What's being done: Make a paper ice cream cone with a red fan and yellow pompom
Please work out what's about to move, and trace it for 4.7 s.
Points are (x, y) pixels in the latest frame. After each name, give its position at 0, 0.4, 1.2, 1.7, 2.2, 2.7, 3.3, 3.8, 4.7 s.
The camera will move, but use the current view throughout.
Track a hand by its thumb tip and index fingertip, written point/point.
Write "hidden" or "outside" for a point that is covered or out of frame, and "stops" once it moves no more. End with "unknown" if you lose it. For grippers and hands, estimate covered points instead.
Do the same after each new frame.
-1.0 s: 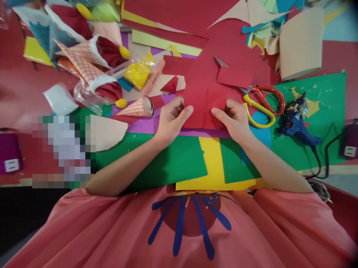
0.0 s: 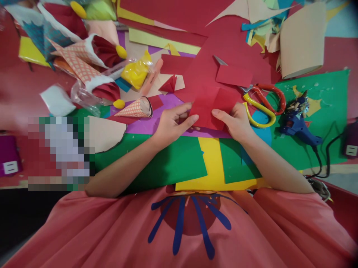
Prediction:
folded red paper piece: (213, 108) (215, 109) (216, 122) (215, 121) (217, 117) (212, 125) (218, 116) (214, 109) (217, 100)
left hand: (202, 117)/(202, 110) (201, 118)/(205, 110) (202, 124)/(205, 125) (200, 123)/(201, 128) (199, 120)/(190, 133) (201, 123)/(195, 128) (206, 114)/(201, 117) (210, 106)/(199, 112) (207, 109)/(195, 116)
right hand: (210, 110)/(207, 105) (213, 107)/(209, 104) (207, 118)/(206, 120) (209, 114)/(209, 115) (214, 107)/(211, 107) (206, 121)/(204, 122) (214, 110)/(214, 108) (216, 105)/(208, 101) (212, 108)/(211, 105)

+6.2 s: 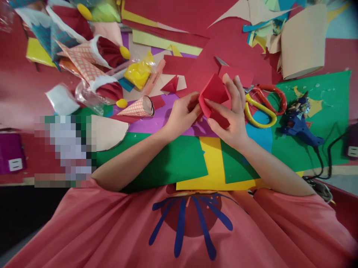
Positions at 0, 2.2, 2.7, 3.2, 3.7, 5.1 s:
folded red paper piece: (214, 95) (205, 102) (207, 105) (213, 107) (215, 106) (217, 110)
left hand: (210, 101)/(202, 109) (205, 97)/(205, 101) (204, 101)/(203, 107) (206, 111)/(204, 112) (211, 109)/(210, 102) (207, 109)/(215, 102)

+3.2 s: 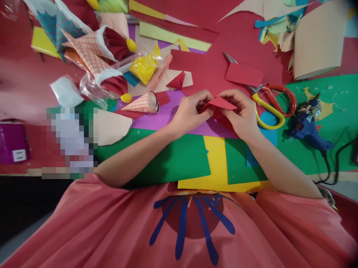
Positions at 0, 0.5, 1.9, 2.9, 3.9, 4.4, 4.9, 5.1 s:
folded red paper piece: (220, 105) (222, 104) (225, 108) (225, 111) (218, 115) (217, 110) stops
left hand: (212, 110)/(210, 110) (217, 108)/(217, 100) (213, 107)/(223, 100) (208, 111)/(221, 111) (216, 110)/(206, 117) (216, 103)/(204, 112) (216, 99)/(203, 111) (214, 98)/(203, 110)
right hand: (217, 107)/(216, 101) (217, 105)/(218, 97) (219, 102)/(222, 99) (226, 96)/(220, 98) (214, 108)/(217, 112) (219, 102)/(215, 99) (224, 102)/(214, 98) (224, 102)/(213, 99)

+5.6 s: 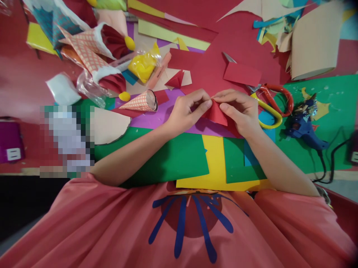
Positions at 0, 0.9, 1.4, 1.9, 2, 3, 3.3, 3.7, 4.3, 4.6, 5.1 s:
folded red paper piece: (215, 112) (219, 116) (214, 120) (212, 115) (212, 113) (214, 110) (215, 112) (214, 114) (215, 110) (214, 114) (211, 119)
left hand: (214, 101)/(205, 111) (216, 104)/(208, 113) (216, 106)/(210, 114) (216, 105)/(212, 102) (214, 105)/(213, 107) (212, 108)/(209, 111) (210, 111)/(210, 116) (209, 109)/(209, 115) (210, 110)/(209, 113) (212, 113)/(210, 116) (217, 112)/(218, 105)
right hand: (219, 105)/(213, 103) (224, 103)/(215, 105) (216, 111)/(217, 108) (217, 106)/(219, 109) (218, 105)/(219, 109) (213, 111)/(212, 112) (215, 111)/(215, 117) (211, 115)/(215, 120) (212, 114)/(218, 120) (215, 112)/(218, 120) (216, 112)/(215, 119)

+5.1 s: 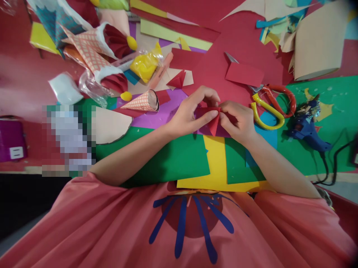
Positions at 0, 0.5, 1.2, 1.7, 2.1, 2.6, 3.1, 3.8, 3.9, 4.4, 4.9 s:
folded red paper piece: (213, 119) (216, 112) (212, 112) (213, 113) (215, 110) (212, 105) (216, 115) stops
left hand: (219, 113)/(219, 106) (214, 103)/(211, 102) (216, 102)/(209, 109) (219, 105)/(211, 110) (218, 105)/(210, 110) (216, 96)/(203, 107) (217, 111)/(208, 117) (216, 114)/(209, 119) (215, 112)/(209, 118) (215, 114)/(208, 120) (216, 116)/(205, 121)
right hand: (217, 113)/(216, 120) (220, 113)/(215, 113) (213, 111)/(215, 112) (216, 109)/(217, 114) (210, 113)/(217, 119) (219, 104)/(218, 116) (216, 109)/(218, 113) (217, 109)/(218, 116) (218, 107)/(220, 114) (220, 110)/(223, 114) (220, 113)/(223, 115)

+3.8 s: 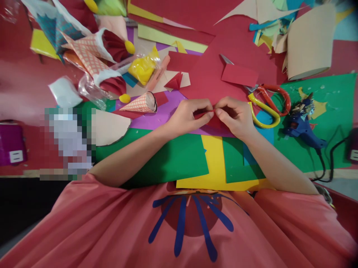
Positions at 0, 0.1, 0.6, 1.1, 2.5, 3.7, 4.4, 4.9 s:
left hand: (212, 113)/(206, 119) (212, 112)/(206, 118) (212, 114)/(205, 120) (213, 116)/(203, 121) (212, 113)/(204, 118) (213, 107)/(203, 115) (219, 110)/(210, 112) (216, 106)/(204, 109)

